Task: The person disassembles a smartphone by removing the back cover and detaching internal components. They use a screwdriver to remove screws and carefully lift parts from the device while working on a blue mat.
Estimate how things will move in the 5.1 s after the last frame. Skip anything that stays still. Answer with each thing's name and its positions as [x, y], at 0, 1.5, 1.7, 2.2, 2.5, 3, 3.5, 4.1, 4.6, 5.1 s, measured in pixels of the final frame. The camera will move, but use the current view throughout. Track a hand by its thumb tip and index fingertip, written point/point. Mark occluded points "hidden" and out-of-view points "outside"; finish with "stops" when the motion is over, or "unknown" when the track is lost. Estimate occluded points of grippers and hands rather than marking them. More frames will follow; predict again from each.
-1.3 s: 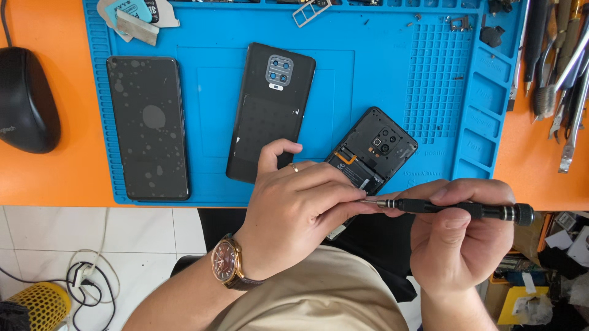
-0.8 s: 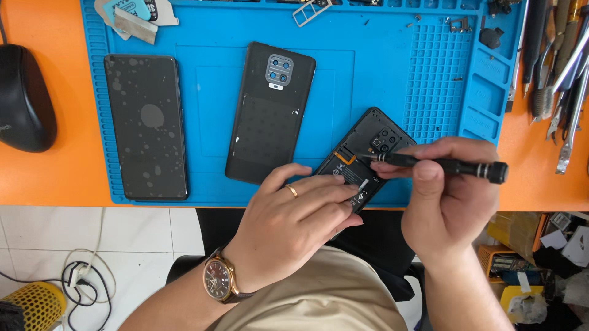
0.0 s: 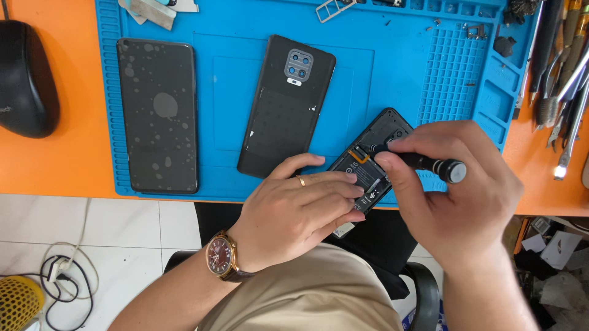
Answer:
black precision screwdriver: [416, 161] [388, 159] [391, 157] [417, 126] [418, 123] [398, 136] [386, 229] [380, 226] [382, 224] [384, 221]
left hand: [364, 217]/[352, 206] [352, 219]/[340, 213] [354, 217]/[343, 212] [344, 213]/[342, 211] [340, 215]/[336, 211] [336, 221]/[337, 208] [345, 221]/[336, 211] [343, 213]/[334, 207] stops
right hand: [385, 149]/[399, 149] [381, 152]/[421, 154] [380, 152]/[418, 145] [414, 132]/[409, 114] [417, 129]/[414, 113] [392, 145]/[397, 124] [379, 246]/[385, 214] [376, 242]/[379, 210] [378, 240]/[383, 209] [380, 238]/[389, 211]

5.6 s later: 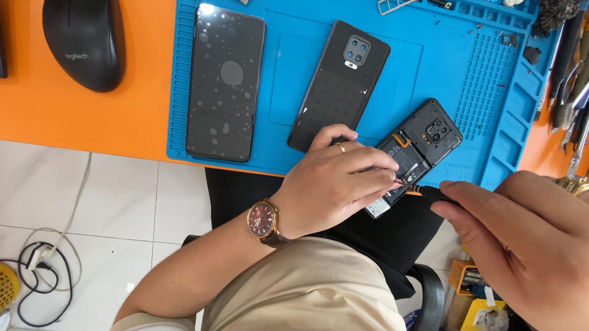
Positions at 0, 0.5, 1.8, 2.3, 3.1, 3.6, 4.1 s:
black precision screwdriver: [445, 196] [446, 195] [497, 189] [477, 179] [474, 175] [465, 175] [469, 170]
left hand: [390, 181]/[388, 185] [388, 180]/[391, 184] [401, 187]/[390, 177] [391, 183]/[388, 175] [393, 178]/[390, 176] [393, 180]/[392, 174] [397, 178]/[395, 175]
right hand: [444, 216]/[447, 185] [442, 209]/[445, 185] [492, 207]/[500, 178] [470, 183]/[487, 178] [469, 180]/[478, 170] [456, 182]/[500, 201] [455, 180]/[474, 156]

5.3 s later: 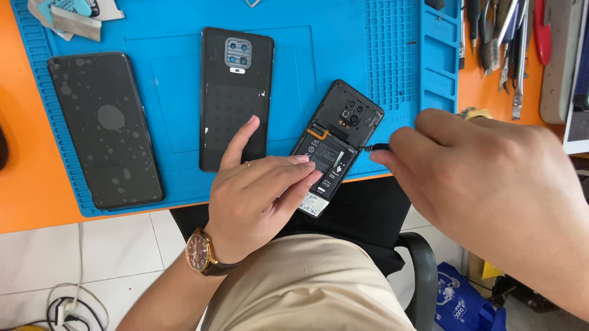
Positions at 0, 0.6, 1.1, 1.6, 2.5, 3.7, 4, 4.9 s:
black precision screwdriver: [385, 148] [388, 147] [361, 184] [354, 181] [348, 181] [371, 93] [376, 72] [361, 84]
left hand: [318, 172]/[308, 173] [319, 175]/[309, 172] [322, 177]/[311, 175] [322, 177]/[310, 176] [320, 178]/[308, 179] [341, 211]/[325, 147] [337, 224]/[321, 134] [353, 210]/[326, 124]
right hand: [378, 152]/[435, 171] [384, 156]/[415, 153] [362, 205]/[371, 176] [354, 201]/[364, 172] [347, 201]/[361, 173] [330, 108]/[399, 100] [344, 83]/[349, 88] [348, 111]/[357, 102]

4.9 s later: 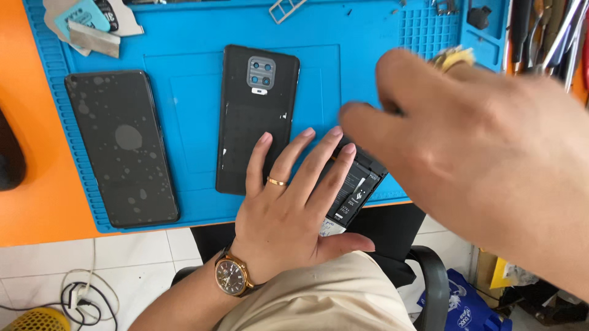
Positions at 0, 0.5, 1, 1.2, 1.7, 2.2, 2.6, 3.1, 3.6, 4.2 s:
black precision screwdriver: [394, 109] [476, 97] outside [588, 79] [539, 114] [535, 116] [534, 127] [510, 136] [511, 135] [490, 157]
left hand: [378, 249]/[352, 149] [380, 247]/[353, 147] [383, 238]/[354, 144] [383, 239]/[355, 146] [386, 237]/[359, 146] stops
right hand: [377, 136]/[387, 128] [381, 141]/[411, 142] [558, 97]/[564, 89] outside/[582, 77] [532, 100]/[519, 105] [531, 102]/[513, 109] [533, 117]/[512, 119] [507, 129]/[492, 125] [510, 126]/[491, 124] [448, 145]/[465, 145]

